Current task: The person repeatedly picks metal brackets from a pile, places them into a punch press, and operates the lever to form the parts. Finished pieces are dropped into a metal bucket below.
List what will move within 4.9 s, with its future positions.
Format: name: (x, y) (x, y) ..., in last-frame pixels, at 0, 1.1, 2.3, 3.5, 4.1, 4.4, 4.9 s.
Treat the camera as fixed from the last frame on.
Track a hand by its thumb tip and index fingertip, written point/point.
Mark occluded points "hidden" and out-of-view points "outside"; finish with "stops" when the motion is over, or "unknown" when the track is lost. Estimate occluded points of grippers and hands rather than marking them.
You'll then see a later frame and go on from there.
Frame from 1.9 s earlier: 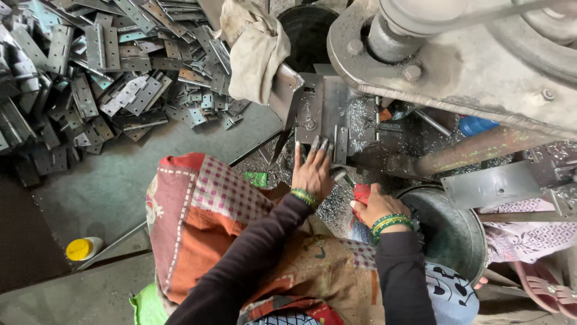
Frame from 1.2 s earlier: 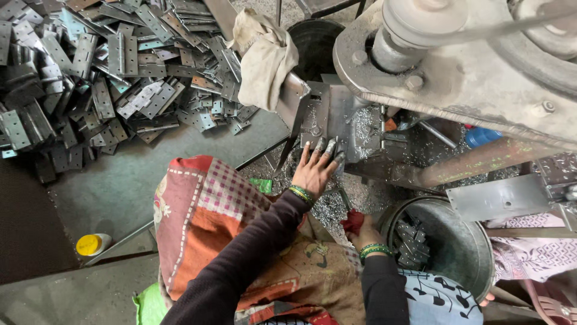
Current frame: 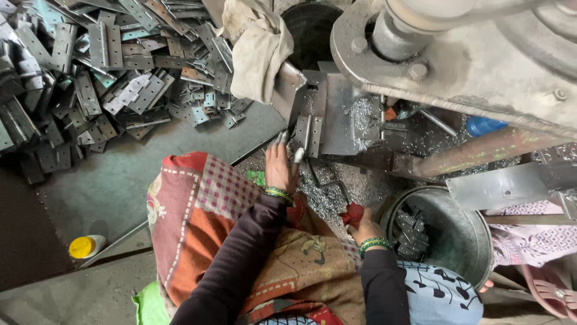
steel hinge with holes: (308, 135) (311, 137) (337, 131) (339, 122) (340, 119) (338, 112) (340, 109)
lever with red cloth-wrapped handle: (352, 215) (353, 214) (365, 205) (363, 209) (360, 211) (355, 216) (362, 207)
left hand: (297, 151)/(283, 134) (296, 151)/(296, 147) (341, 145)/(333, 128) (334, 139)/(335, 119) (331, 132)/(334, 115) (330, 126)/(334, 110) (331, 118)/(337, 98)
right hand: (349, 226)/(365, 210) (349, 225)/(365, 210) (357, 219)/(379, 205) (360, 222)/(376, 210) (356, 223)/(375, 208) (354, 222)/(368, 208) (359, 221)/(374, 207)

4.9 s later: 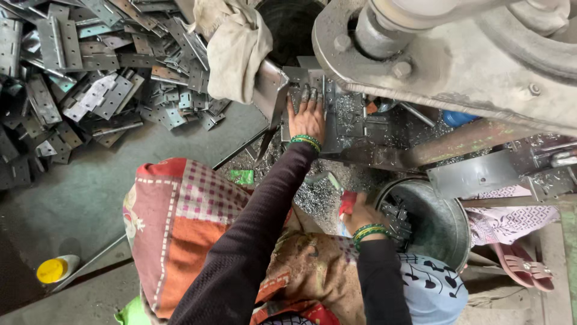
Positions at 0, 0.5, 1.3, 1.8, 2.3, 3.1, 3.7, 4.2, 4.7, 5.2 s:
steel hinge with holes: (322, 105) (320, 102) (318, 114) (314, 131) (319, 124) stops
lever with red cloth-wrapped handle: (348, 202) (346, 204) (335, 207) (339, 208) (338, 209) (345, 206) (343, 208) (341, 210) (353, 195) (352, 199)
left hand: (313, 115)/(319, 94) (330, 122)/(317, 97) (327, 127)/(318, 118) (327, 148)/(313, 116) (326, 143)/(314, 115) (326, 145)/(315, 125) (325, 150)/(317, 128) (327, 143)/(318, 123) (328, 150)/(317, 128) (322, 145)/(316, 122)
right hand: (346, 216)/(359, 201) (345, 218)/(360, 198) (330, 219)/(345, 202) (334, 218)/(350, 201) (333, 219)/(348, 203) (342, 217)/(358, 200) (338, 216)/(356, 202) (337, 218)/(351, 196) (348, 209)/(366, 195) (347, 215)/(364, 198)

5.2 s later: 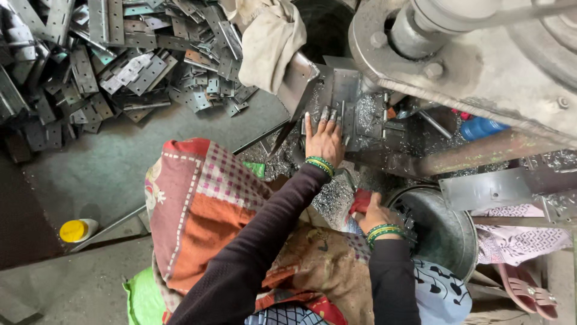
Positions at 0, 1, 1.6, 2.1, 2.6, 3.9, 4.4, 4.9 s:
steel hinge with holes: (342, 122) (341, 113) (341, 107) (341, 106) (344, 98) hidden hidden hidden
lever with red cloth-wrapped handle: (362, 201) (348, 210) (349, 209) (354, 208) (364, 195) (352, 211) (356, 213) (351, 209)
steel hinge with holes: hidden hidden hidden hidden hidden hidden (229, 84) (228, 106)
left hand: (339, 144)/(335, 120) (336, 130)/(336, 113) (336, 123)/(337, 109) (334, 127)/(338, 106) (335, 122)/(339, 101) (234, 82)/(212, 73) (233, 78)/(216, 71) (239, 103)/(228, 99)
right hand: (356, 216)/(373, 201) (346, 221)/(361, 205) (342, 215)/(359, 203) (349, 216)/(367, 204) (357, 210)/(377, 200) (346, 221)/(363, 205) (349, 223)/(366, 207) (345, 220)/(362, 204)

